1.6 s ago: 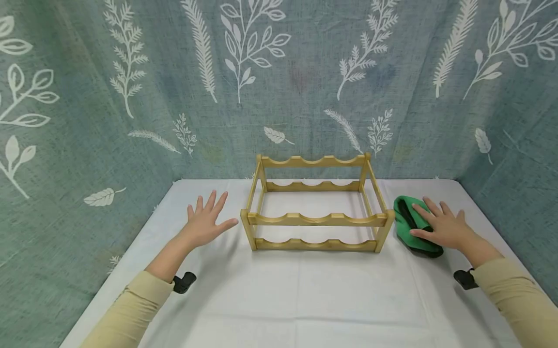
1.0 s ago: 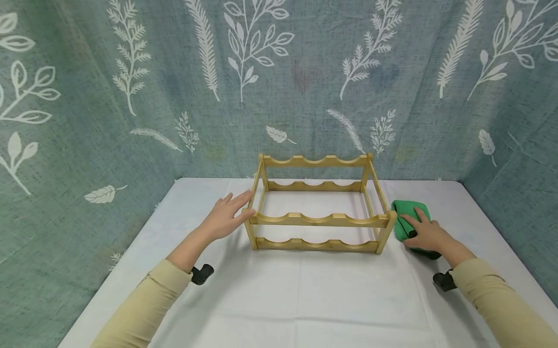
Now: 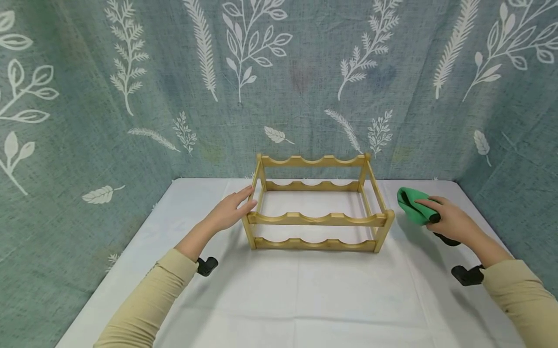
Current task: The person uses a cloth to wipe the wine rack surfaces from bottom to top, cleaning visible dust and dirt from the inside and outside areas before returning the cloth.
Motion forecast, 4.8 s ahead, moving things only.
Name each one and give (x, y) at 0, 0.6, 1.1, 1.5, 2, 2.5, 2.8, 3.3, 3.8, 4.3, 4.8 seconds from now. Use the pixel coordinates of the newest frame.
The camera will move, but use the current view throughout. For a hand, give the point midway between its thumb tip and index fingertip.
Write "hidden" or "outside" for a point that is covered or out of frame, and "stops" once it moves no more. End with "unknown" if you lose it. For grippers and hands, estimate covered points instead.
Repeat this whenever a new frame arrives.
green cloth with black trim: (422, 212) (428, 198) (402, 203) (348, 231) (288, 259) (269, 256) (287, 250) (332, 252) (353, 257) (351, 263) (308, 263)
right hand: (409, 213) (417, 191) (395, 191) (337, 224) (276, 256) (260, 254) (279, 250) (322, 249) (348, 251) (339, 256) (299, 255)

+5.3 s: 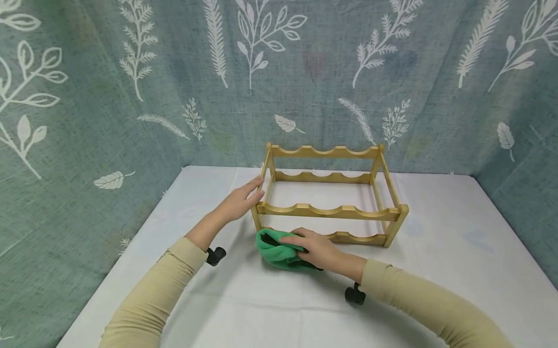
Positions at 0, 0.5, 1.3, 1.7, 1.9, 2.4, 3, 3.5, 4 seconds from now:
green cloth with black trim: (285, 249) (332, 248) (393, 255) (414, 242) (422, 233) (415, 242) (415, 245) (390, 228) (333, 225)
right hand: (278, 247) (322, 244) (387, 252) (406, 237) (416, 227) (407, 236) (407, 235) (388, 219) (330, 218)

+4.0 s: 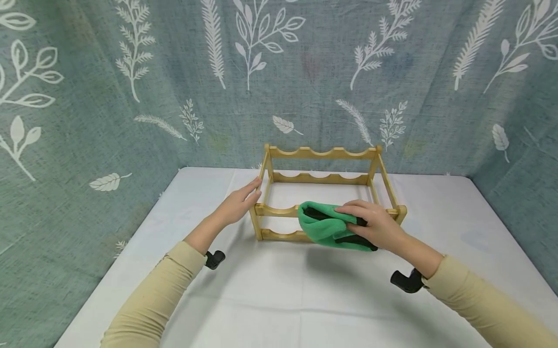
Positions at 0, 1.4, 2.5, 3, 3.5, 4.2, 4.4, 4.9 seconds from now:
green cloth with black trim: (333, 226) (353, 230) (335, 237) (288, 229) (352, 232) (396, 237) (384, 234) (321, 228)
right hand: (330, 219) (352, 221) (331, 227) (286, 220) (350, 221) (396, 227) (382, 225) (320, 219)

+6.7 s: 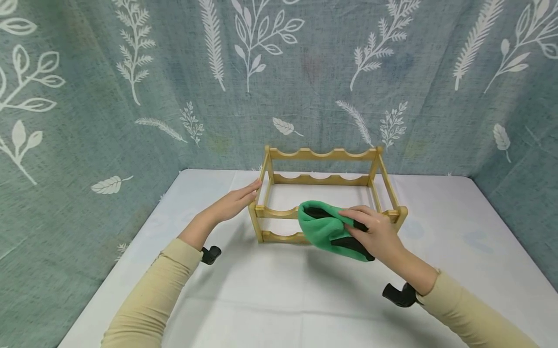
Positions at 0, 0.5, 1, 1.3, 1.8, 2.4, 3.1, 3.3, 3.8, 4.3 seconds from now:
green cloth with black trim: (333, 230) (369, 184) (339, 164) (319, 177) (297, 192) (299, 192) (354, 195) (365, 195) (355, 194) (299, 193)
wooden wine rack: (325, 198) (326, 200) (335, 214) stops
left hand: (251, 187) (252, 190) (255, 205) stops
right hand: (330, 219) (371, 174) (333, 153) (312, 166) (285, 183) (287, 184) (337, 186) (347, 186) (337, 184) (289, 184)

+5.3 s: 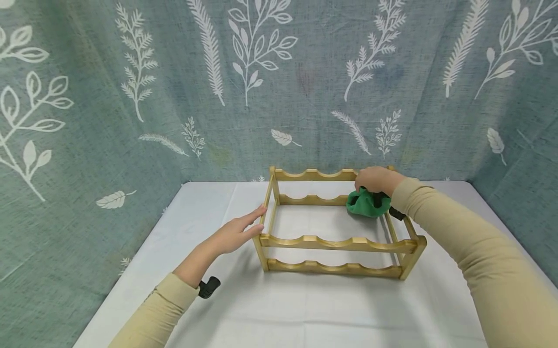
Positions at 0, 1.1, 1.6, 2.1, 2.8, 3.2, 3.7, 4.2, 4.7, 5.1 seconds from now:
green cloth with black trim: (368, 202) (311, 181) (363, 181) (365, 184) (299, 187) (344, 186) (378, 179) (405, 160) (410, 184) (403, 187)
right hand: (350, 190) (302, 169) (351, 168) (351, 171) (291, 177) (331, 175) (366, 164) (400, 145) (408, 179) (395, 190)

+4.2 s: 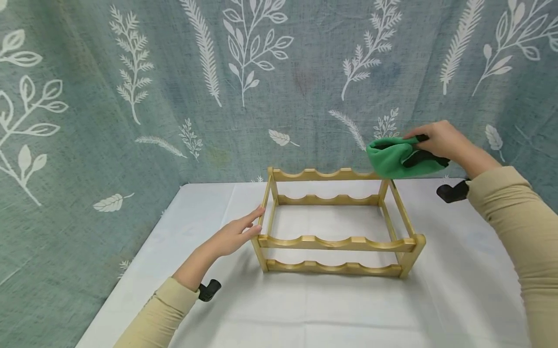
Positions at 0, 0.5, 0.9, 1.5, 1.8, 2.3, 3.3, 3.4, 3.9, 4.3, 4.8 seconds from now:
green cloth with black trim: (403, 159) (408, 183) (401, 186) (395, 187) (390, 194) (382, 193) (400, 188) (404, 192) (416, 208) (408, 223) (403, 229)
wooden wine rack: (335, 224) (335, 224) (335, 224) (325, 217) (316, 216) (307, 215) (314, 220) (316, 222) (323, 222) stops
left hand: (253, 216) (254, 216) (255, 218) (246, 207) (238, 198) (230, 189) (263, 212) (263, 211) (266, 203) (264, 193) (269, 184)
right hand: (397, 144) (406, 177) (393, 189) (387, 192) (382, 199) (379, 192) (393, 188) (396, 193) (405, 211) (397, 224) (393, 230)

